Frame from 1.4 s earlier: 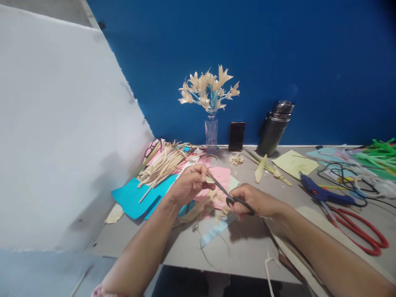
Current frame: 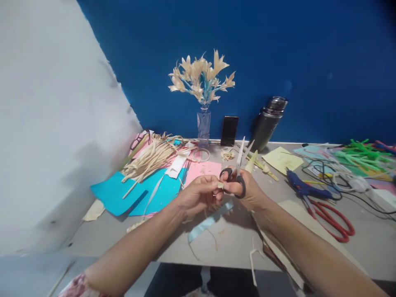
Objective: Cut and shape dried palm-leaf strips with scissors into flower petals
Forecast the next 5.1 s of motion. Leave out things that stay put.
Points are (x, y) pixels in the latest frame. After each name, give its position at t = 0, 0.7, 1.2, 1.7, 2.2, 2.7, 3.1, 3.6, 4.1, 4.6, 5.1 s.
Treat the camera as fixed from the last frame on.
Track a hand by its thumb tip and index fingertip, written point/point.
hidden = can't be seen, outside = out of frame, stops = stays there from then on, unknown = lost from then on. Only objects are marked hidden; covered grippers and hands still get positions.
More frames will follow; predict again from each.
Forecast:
black-handled scissors: (236, 172) (237, 170) (235, 172) (236, 171) (236, 171) (235, 168) (235, 168) (246, 164) (248, 162) (245, 167) (231, 176)
small palm-leaf petal: (221, 186) (221, 182) (223, 186) (222, 185) (223, 184) (221, 184) (224, 178) (219, 158) hidden hidden hidden
wide dried palm-leaf strip: (186, 208) (186, 208) (186, 208) (186, 208) (186, 208) (186, 208) (186, 208) (186, 208) (186, 208) (186, 208) (194, 200)
left hand: (220, 184)/(217, 189) (216, 178)/(213, 185) (223, 185)/(217, 190) (220, 184)/(216, 189) (222, 183)/(217, 189) (211, 170)/(214, 179) (228, 176)/(219, 179) (222, 157)/(216, 152) (225, 155)/(225, 146) (185, 178)/(184, 179) (196, 228)/(203, 219)
right hand: (221, 186)/(224, 180) (224, 185)/(227, 179) (220, 186)/(223, 180) (222, 186)/(225, 181) (223, 185)/(226, 180) (223, 181)/(226, 177) (221, 176)/(226, 173) (246, 169)/(255, 174) (248, 169)/(255, 170) (243, 174)/(253, 177) (233, 184)/(241, 187)

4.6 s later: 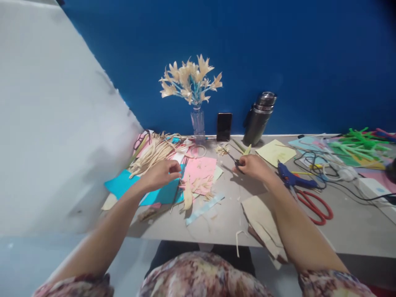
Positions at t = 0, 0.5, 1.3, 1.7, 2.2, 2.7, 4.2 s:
black-handled scissors: (236, 162) (223, 171) (223, 173) (223, 170) (224, 162) (219, 166) (215, 179)
wide dried palm-leaf strip: (187, 196) (193, 191) (199, 184) (194, 173) (212, 165) (201, 154) (201, 170)
left hand: (179, 174)/(179, 175) (190, 214)/(197, 208) (202, 184)/(199, 182) (198, 175)/(195, 173) (211, 170)/(209, 161) (200, 163)/(195, 166) (203, 167)/(199, 172)
right hand: (234, 168)/(243, 170) (225, 177)/(232, 179) (226, 179)/(234, 179) (221, 178)/(231, 178) (214, 169)/(218, 169) (213, 173)/(217, 173) (218, 186)/(228, 186)

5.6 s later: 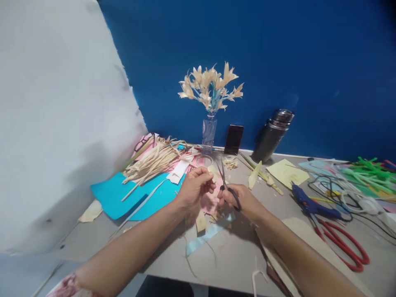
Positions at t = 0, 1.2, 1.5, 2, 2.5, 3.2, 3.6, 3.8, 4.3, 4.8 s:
black-handled scissors: (225, 186) (220, 193) (219, 194) (231, 181) (230, 181) (219, 191) (219, 191) (219, 191) (227, 189) (224, 196)
small palm-leaf piece: (212, 172) (208, 172) (208, 172) (214, 179) (218, 187) (211, 175) (211, 175) (211, 175) (207, 173) (207, 176)
left hand: (216, 174)/(208, 179) (212, 173)/(206, 177) (212, 174)/(206, 178) (217, 177)/(212, 181) (222, 182)/(216, 185) (215, 178)/(210, 180) (215, 179)/(209, 180) (214, 179)/(208, 179) (208, 173)/(203, 172) (208, 177)/(204, 176)
right hand: (220, 193)/(222, 203) (214, 204)/(225, 215) (213, 203)/(224, 217) (218, 191)/(222, 191) (218, 191)/(221, 194) (213, 198)/(221, 210) (212, 200)/(221, 211) (211, 201)/(223, 213) (227, 198)/(231, 211) (222, 210)/(232, 217)

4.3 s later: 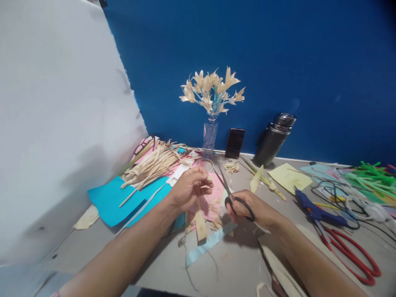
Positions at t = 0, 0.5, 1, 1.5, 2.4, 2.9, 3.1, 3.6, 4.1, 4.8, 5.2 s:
black-handled scissors: (230, 195) (226, 202) (228, 198) (225, 198) (224, 198) (222, 199) (223, 199) (222, 199) (225, 195) (244, 182) (226, 191)
small palm-leaf piece: (209, 177) (209, 181) (208, 174) (206, 173) (207, 174) (207, 174) (207, 174) (206, 174) (208, 174) (226, 204) (218, 182)
left hand: (210, 178)/(205, 177) (210, 182)/(205, 181) (212, 176)/(207, 178) (212, 177)/(206, 179) (211, 178)/(205, 180) (211, 179)/(205, 181) (211, 179)/(206, 180) (209, 178)/(204, 179) (211, 178)/(205, 178) (230, 202)/(224, 203) (219, 182)/(214, 186)
right hand: (230, 205)/(233, 218) (224, 217)/(234, 225) (224, 212)/(235, 221) (221, 213)/(232, 223) (219, 212)/(230, 225) (219, 214)/(229, 225) (220, 214)/(230, 224) (218, 213)/(231, 223) (218, 206)/(230, 219) (232, 194)/(233, 191) (223, 194)/(221, 210)

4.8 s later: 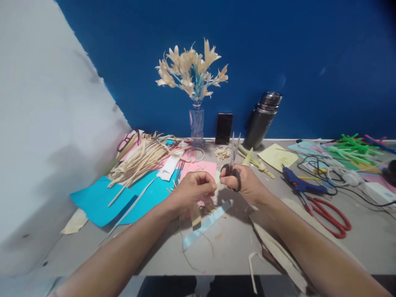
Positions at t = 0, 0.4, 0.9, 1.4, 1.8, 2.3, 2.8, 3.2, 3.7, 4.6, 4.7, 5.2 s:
black-handled scissors: (231, 167) (214, 177) (208, 184) (209, 184) (209, 184) (209, 185) (226, 171) (228, 173) (230, 168) stops
small palm-leaf piece: (215, 190) (206, 169) (202, 169) (202, 168) (201, 168) (200, 167) (209, 176) (216, 186) (217, 180) (221, 188) (221, 188) (215, 181)
left hand: (219, 188)/(214, 189) (206, 170)/(202, 174) (206, 167)/(200, 173) (205, 166)/(200, 174) (204, 167)/(200, 174) (204, 167)/(197, 174) (210, 173)/(203, 178) (216, 179)/(210, 183) (217, 181)/(212, 185) (224, 187)/(216, 189) (224, 189)/(216, 192) (218, 178)/(208, 183)
right hand: (220, 179)/(222, 176) (210, 180)/(211, 196) (202, 195)/(212, 206) (202, 194)/(212, 206) (202, 196)/(213, 205) (201, 196)/(212, 206) (209, 183)/(217, 179) (213, 184)/(218, 179) (216, 180)/(220, 175) (219, 185)/(221, 178) (221, 185)/(221, 182) (214, 182)/(218, 175)

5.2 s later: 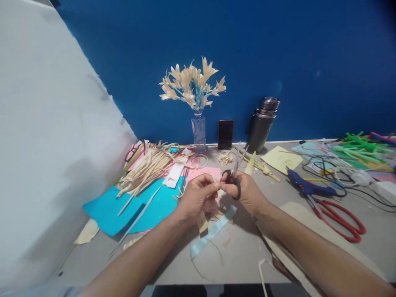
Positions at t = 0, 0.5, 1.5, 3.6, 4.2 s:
black-handled scissors: (234, 175) (222, 181) (225, 180) (216, 190) (216, 190)
small palm-leaf piece: (220, 186) (209, 178) stops
left hand: (222, 184)/(213, 188) (209, 177)/(204, 180) (208, 178)/(202, 177) (213, 179)/(206, 182) (212, 180)/(205, 182)
right hand: (219, 188)/(223, 181) (216, 191)/(219, 199) (213, 193)/(218, 192) (208, 197)/(221, 210) (208, 198)/(221, 211)

